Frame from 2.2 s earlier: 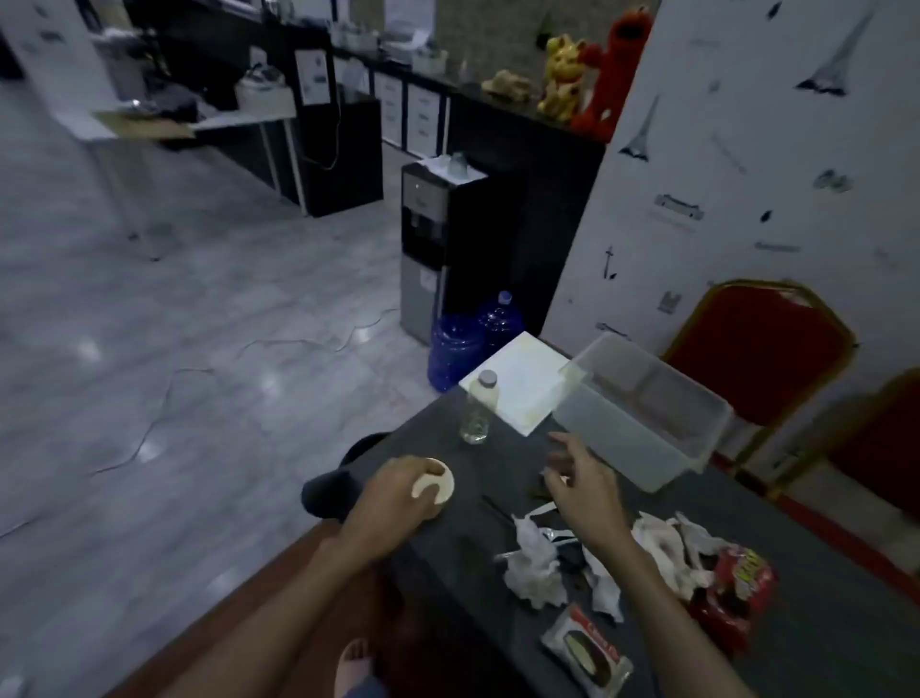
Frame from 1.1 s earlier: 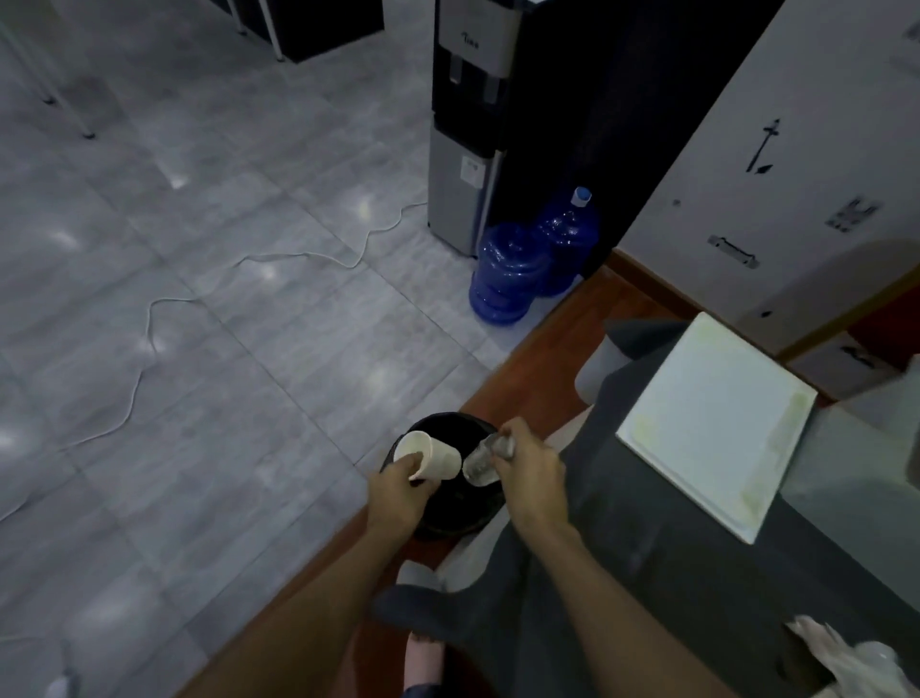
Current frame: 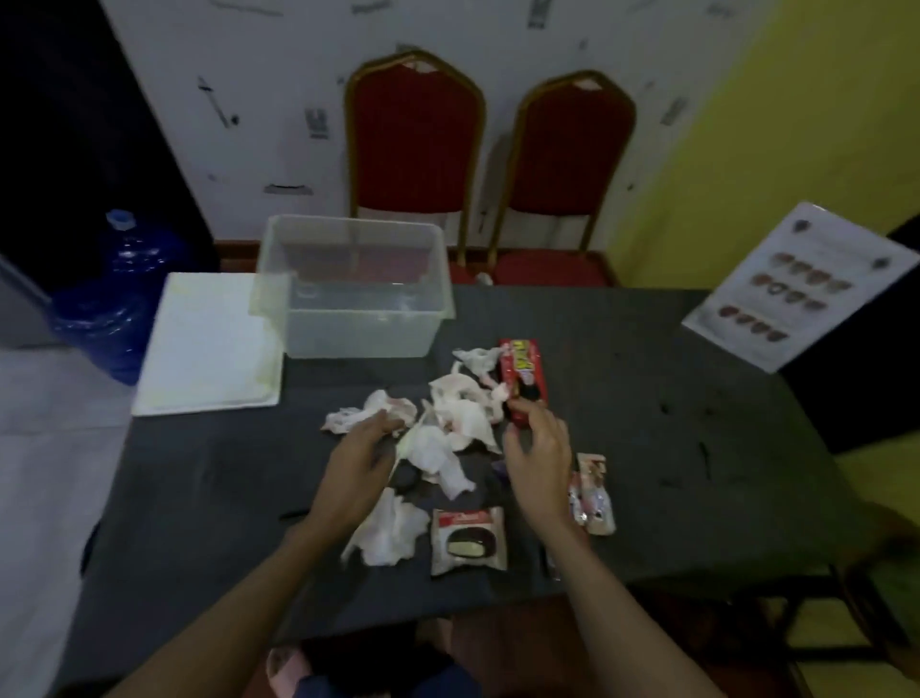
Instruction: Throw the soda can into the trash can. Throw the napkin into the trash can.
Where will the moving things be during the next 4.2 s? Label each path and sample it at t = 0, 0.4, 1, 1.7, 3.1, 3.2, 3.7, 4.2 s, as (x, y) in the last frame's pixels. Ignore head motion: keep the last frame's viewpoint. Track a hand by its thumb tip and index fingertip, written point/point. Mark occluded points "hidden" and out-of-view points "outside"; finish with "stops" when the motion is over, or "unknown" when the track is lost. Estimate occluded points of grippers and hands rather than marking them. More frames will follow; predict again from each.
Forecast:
red soda can: (574, 504) (581, 523) (419, 394) outside hidden hidden hidden hidden
crumpled white napkins: (385, 527) (385, 527) (385, 527) (385, 527) (404, 519) (399, 476) (396, 432) (378, 431)
crumpled white napkins: (463, 407) (463, 407) (463, 407) (463, 407) (463, 400) (462, 398) (468, 384) (464, 393)
left hand: (392, 448)/(400, 418) (503, 486)/(508, 461) (319, 458)/(328, 425) outside (380, 499)/(387, 494) (373, 460)/(380, 456) (377, 437)/(384, 440) (360, 427)/(350, 415)
right hand: (510, 430)/(511, 406) (553, 520)/(594, 471) (399, 403)/(443, 322) (2, 546)/outside (456, 431)/(453, 422) (459, 426)/(461, 419) (480, 393)/(477, 353) (482, 393)/(479, 379)

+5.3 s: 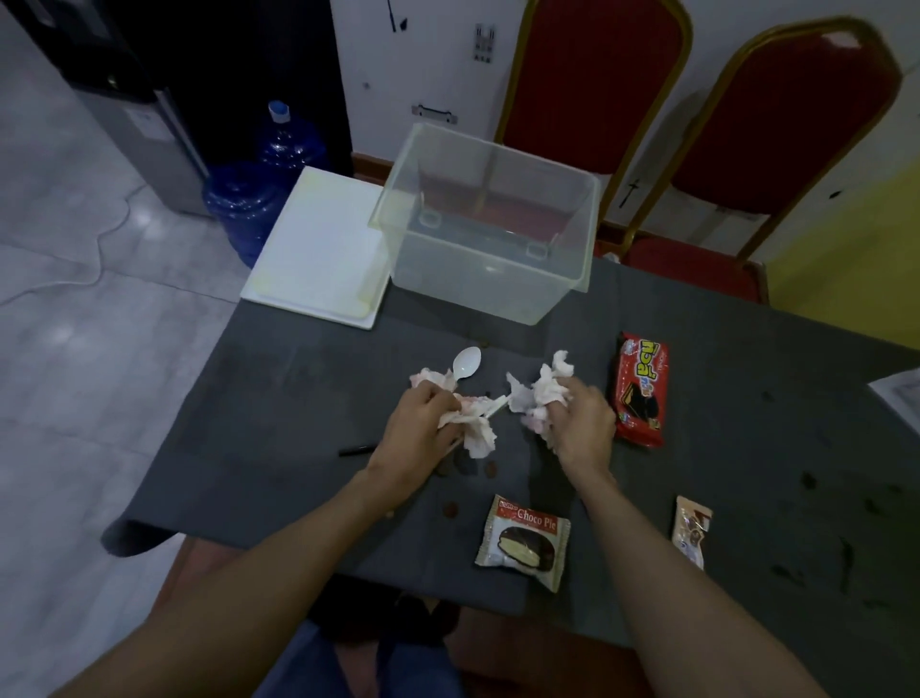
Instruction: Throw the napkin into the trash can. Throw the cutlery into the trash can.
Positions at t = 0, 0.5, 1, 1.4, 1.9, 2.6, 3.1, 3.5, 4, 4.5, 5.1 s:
crumpled white napkins: (460, 412) (227, 316) (159, 390) (216, 421) (227, 424) stops
crumpled white napkins: (540, 394) (337, 310) (229, 381) (271, 427) stops
white plastic spoon: (464, 366) (464, 366) (464, 366) (464, 366) (464, 366) (464, 366) (464, 366) (458, 382) (413, 384) (193, 301) (99, 396)
plastic fork and straws bunch: (447, 435) (447, 435) (447, 435) (447, 435) (447, 435) (447, 435) (452, 437) (468, 450) (482, 399) (313, 278) (123, 375)
left hand: (457, 421)/(455, 410) (180, 322)/(179, 313) (106, 380)/(111, 384) (169, 403)/(180, 408) (92, 373)/(105, 378) (330, 396)/(336, 387) (428, 405)/(414, 395) (433, 400)/(424, 400) (392, 388)/(383, 394) (169, 324)/(172, 337) (91, 412)/(89, 417)
right hand: (558, 403)/(562, 378) (303, 327)/(295, 289) (173, 372)/(169, 358) (223, 408)/(225, 394) (162, 355)/(156, 344) (441, 403)/(440, 388) (479, 396)/(492, 415) (491, 403)/(494, 420) (501, 361)/(506, 363) (335, 233)/(346, 243) (137, 348)/(145, 348)

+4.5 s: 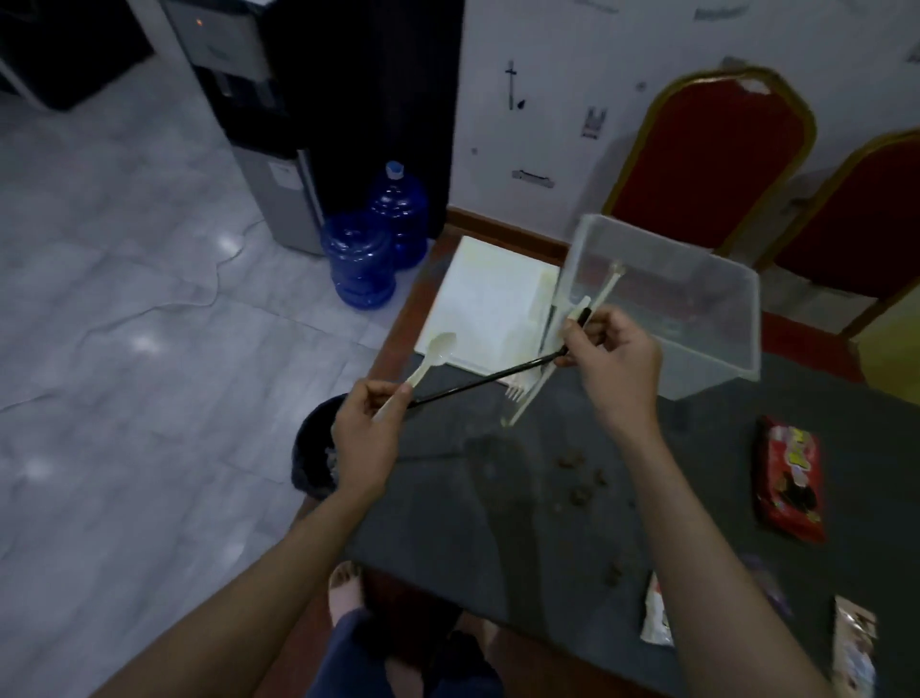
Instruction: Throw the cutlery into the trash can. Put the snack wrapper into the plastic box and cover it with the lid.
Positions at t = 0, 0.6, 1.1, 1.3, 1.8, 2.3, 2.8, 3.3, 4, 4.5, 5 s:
white plastic spoon: (424, 366) (262, 425) hidden hidden hidden hidden hidden hidden hidden hidden hidden
plastic fork and straws bunch: (546, 360) (271, 398) (324, 418) (322, 420) (320, 421) hidden hidden hidden hidden hidden hidden
Choco Pie packet: (657, 615) (657, 615) (657, 615) (657, 615) (657, 615) (657, 615) (657, 615) (657, 615) (689, 624) (767, 535) (608, 322)
red snack pack: (792, 479) (792, 479) (792, 479) (792, 479) (792, 479) (792, 479) (792, 479) (792, 479) (783, 461) (826, 431) (751, 298)
clear plastic box: (661, 305) (661, 305) (661, 305) (661, 305) (661, 305) (661, 305) (620, 326) (639, 337) stops
left hand: (407, 385)/(404, 395) (253, 438)/(251, 443) (283, 440)/(293, 450) (284, 434)/(291, 438) (292, 385)/(304, 383) (551, 287)/(543, 269) (562, 306)/(549, 288) (582, 360)/(539, 369) (708, 677)/(706, 611) (784, 558)/(797, 509) (610, 326)/(623, 316)
right hand: (568, 324)/(572, 331) (305, 386)/(311, 387) (334, 426)/(337, 423) (333, 425)/(331, 423) (373, 379)/(360, 360) (720, 353)/(727, 324) (739, 377)/(756, 352) (754, 428)/(768, 411) (768, 495)/(786, 457) (840, 461)/(869, 456) (751, 302)/(773, 278)

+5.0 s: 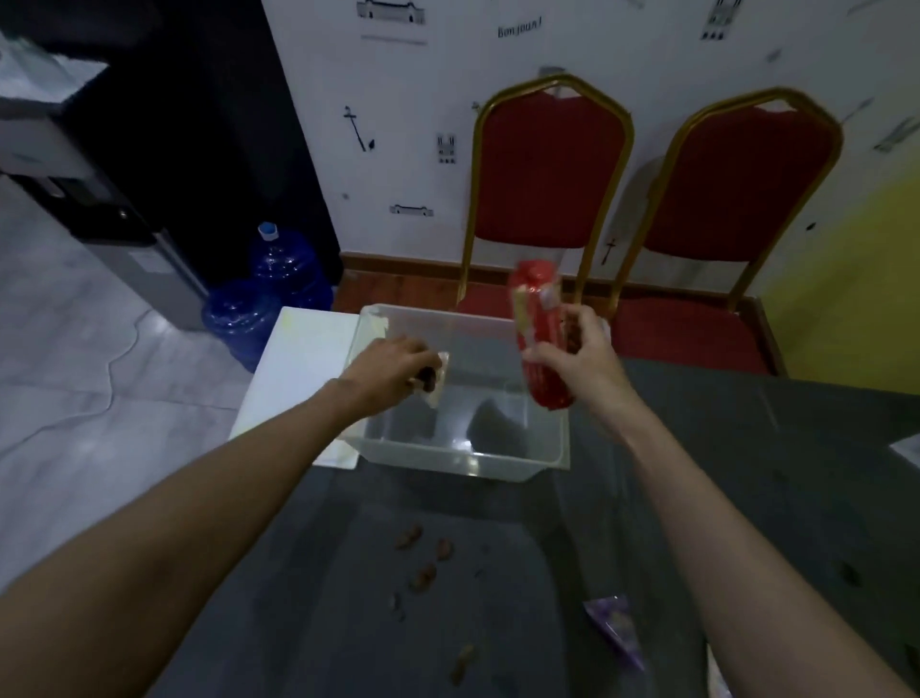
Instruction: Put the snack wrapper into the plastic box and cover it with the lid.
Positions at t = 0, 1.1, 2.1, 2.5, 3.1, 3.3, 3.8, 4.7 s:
Choco Pie packet: (430, 377) (410, 384) stops
red snack pack: (540, 334) (476, 390) stops
purple triangular snack packet: (617, 626) (617, 626) (614, 606) (650, 582) (497, 493) (461, 472) (390, 430) hidden
beige snack bar packet: (716, 674) hidden (735, 692) (724, 588) (472, 438) (467, 443) stops
white rectangular lid: (299, 381) (299, 381) (299, 381) (299, 381) (299, 381) (299, 381) (315, 384) (385, 340)
left hand: (423, 385)/(435, 371) (401, 416)/(411, 374) (622, 661)/(632, 653) (639, 575)/(645, 556) (420, 435)/(420, 428) (418, 437)/(424, 425) (282, 360)/(242, 358) (307, 392)/(314, 367)
right hand: (521, 346)/(548, 312) (482, 404)/(474, 361) (709, 677)/(751, 675) (718, 570)/(746, 558) (484, 422)/(487, 420) (478, 442)/(486, 430) (432, 424)/(438, 413) (513, 298)/(480, 316)

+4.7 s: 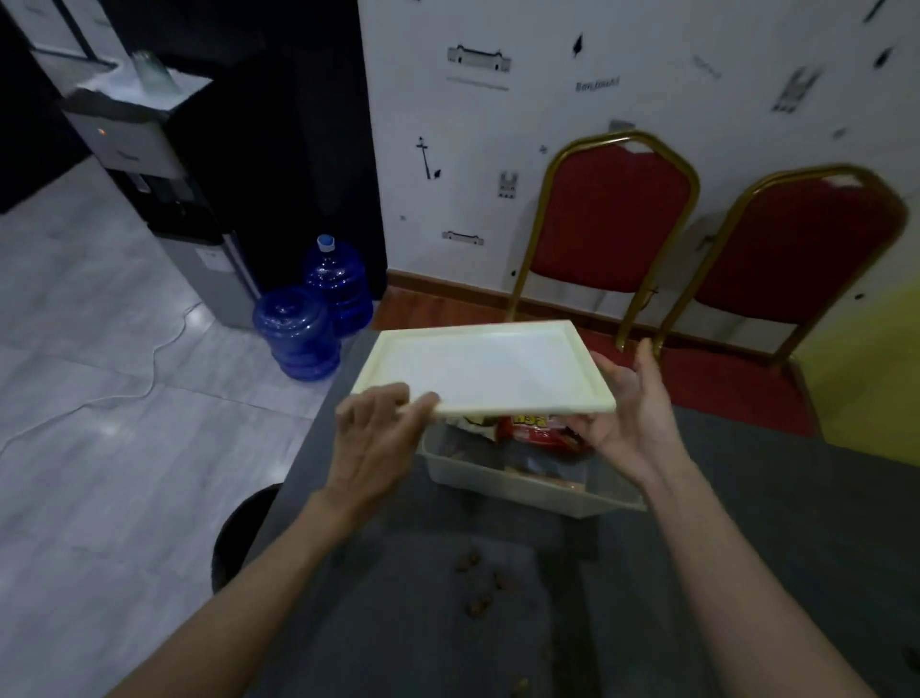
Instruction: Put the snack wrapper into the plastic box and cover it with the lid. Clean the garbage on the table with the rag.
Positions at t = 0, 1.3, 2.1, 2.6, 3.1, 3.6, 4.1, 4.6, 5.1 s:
clear plastic box: (529, 463) (533, 460) (441, 408) (429, 416) (421, 429) stops
white rectangular lid: (484, 370) (540, 415) (449, 357) (436, 366) stops
left hand: (420, 413)/(427, 389) (464, 381)/(448, 348) (344, 315)/(355, 347) (336, 327)/(346, 362) (512, 370)/(535, 332) outside outside outside outside
right hand: (624, 346)/(579, 358) (644, 422)/(652, 414) (542, 371)/(535, 375) (529, 377)/(519, 382) (688, 447)/(696, 430) outside outside outside outside

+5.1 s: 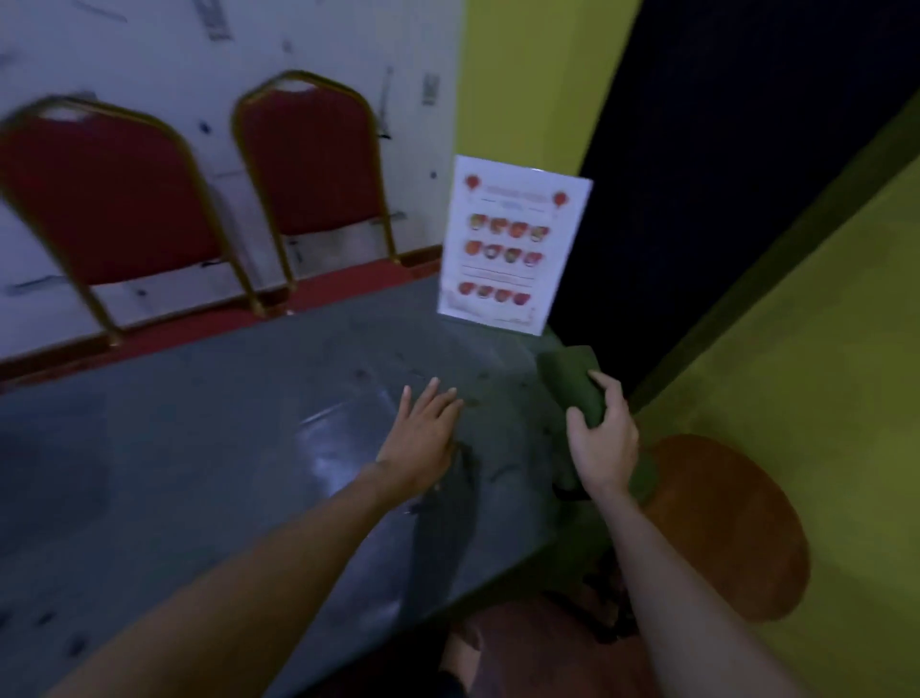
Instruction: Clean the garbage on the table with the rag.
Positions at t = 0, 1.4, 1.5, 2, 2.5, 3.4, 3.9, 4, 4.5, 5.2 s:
dark green rag: (574, 410) outside (34, 537) (123, 591) outside outside outside outside outside hidden
brown food scraps: hidden (8, 664) (11, 667) (11, 667) outside outside outside outside outside hidden
left hand: (449, 427)/(459, 390) outside outside outside outside outside outside outside outside outside
right hand: (573, 413)/(590, 376) outside (33, 561)/(19, 509) (88, 618)/(112, 558) outside outside outside outside outside outside

